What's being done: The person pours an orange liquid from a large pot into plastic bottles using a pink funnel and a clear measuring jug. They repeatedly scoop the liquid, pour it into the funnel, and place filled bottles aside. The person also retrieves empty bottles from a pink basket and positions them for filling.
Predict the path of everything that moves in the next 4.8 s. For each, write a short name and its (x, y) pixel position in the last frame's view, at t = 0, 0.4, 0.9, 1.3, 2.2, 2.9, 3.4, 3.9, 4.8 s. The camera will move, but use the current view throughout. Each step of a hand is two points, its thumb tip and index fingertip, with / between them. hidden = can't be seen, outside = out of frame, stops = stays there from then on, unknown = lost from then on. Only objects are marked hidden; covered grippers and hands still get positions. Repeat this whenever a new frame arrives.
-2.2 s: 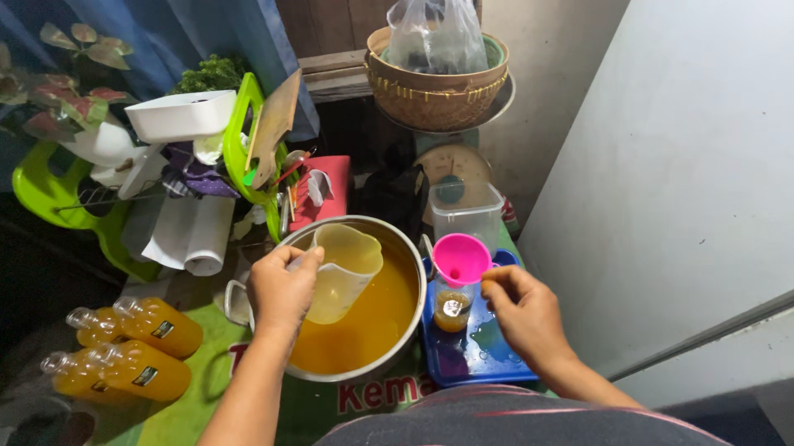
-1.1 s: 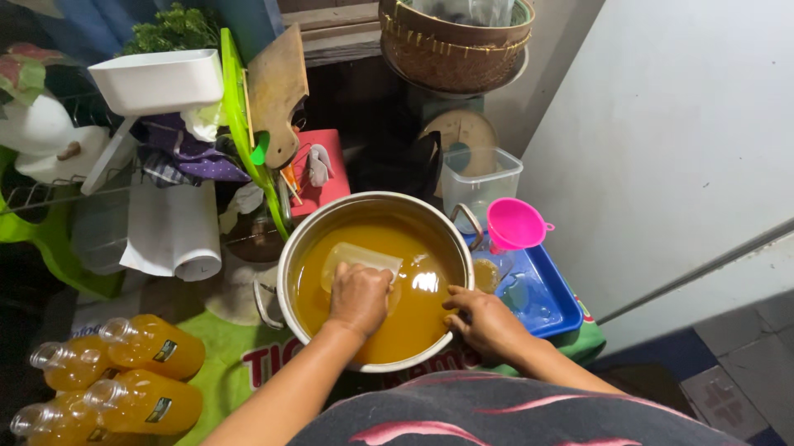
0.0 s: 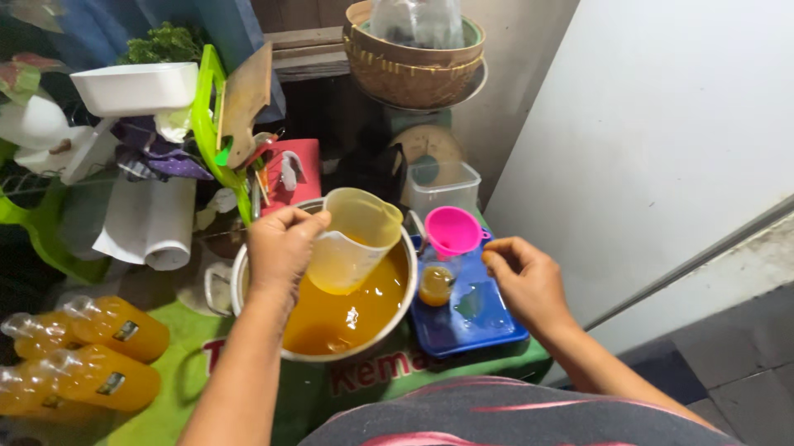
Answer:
clear plastic measuring jug: (351, 240) (362, 231) (373, 213) (387, 198) (422, 181) stops
pink funnel: (453, 233) (458, 234) (465, 229) (467, 226) (465, 225) (467, 222) stops
left hand: (325, 214)/(321, 229) (335, 200)/(330, 214) (354, 181)/(346, 192) (376, 167)/(367, 180) (431, 152)/(414, 151) (439, 154)/(427, 153) stops
right hand: (487, 255)/(485, 252) (500, 234)/(497, 242) (498, 225)/(497, 228) (495, 218)/(494, 221) (494, 214)/(496, 223) stops

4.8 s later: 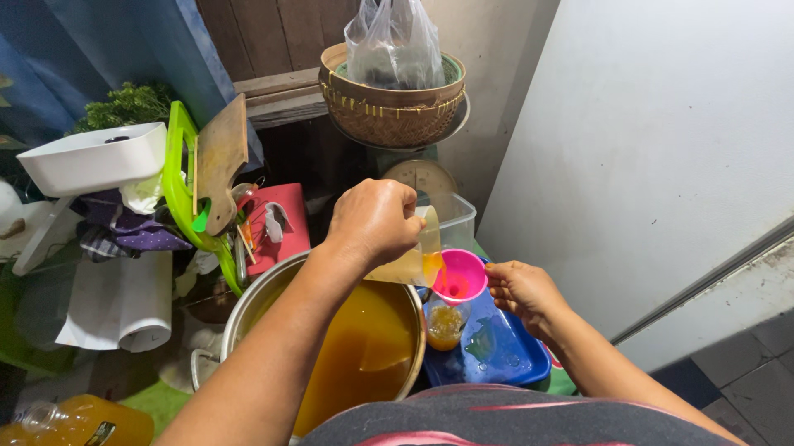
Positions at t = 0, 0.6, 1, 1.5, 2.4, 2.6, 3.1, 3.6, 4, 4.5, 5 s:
left hand: (416, 222)/(406, 222) (415, 223)/(405, 224) (414, 223)/(404, 224) (416, 225)/(405, 227) (418, 225)/(410, 227) (421, 225)/(410, 228) (419, 228)/(411, 231) (422, 228)/(415, 230) (423, 230)/(418, 232) (428, 228)/(424, 231) (432, 239)/(427, 240)

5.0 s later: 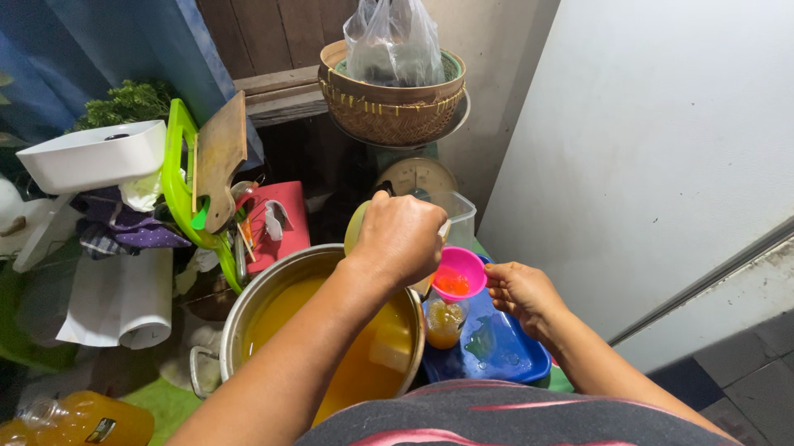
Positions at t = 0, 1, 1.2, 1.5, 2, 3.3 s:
clear plastic measuring jug: (399, 244) (376, 267) (364, 270) (364, 271) (360, 273) (339, 340)
left hand: (435, 238)/(430, 239) (368, 244)/(356, 249) (350, 246)/(343, 254) (350, 248)/(344, 258) (352, 251)/(344, 258) (343, 323)/(333, 320)

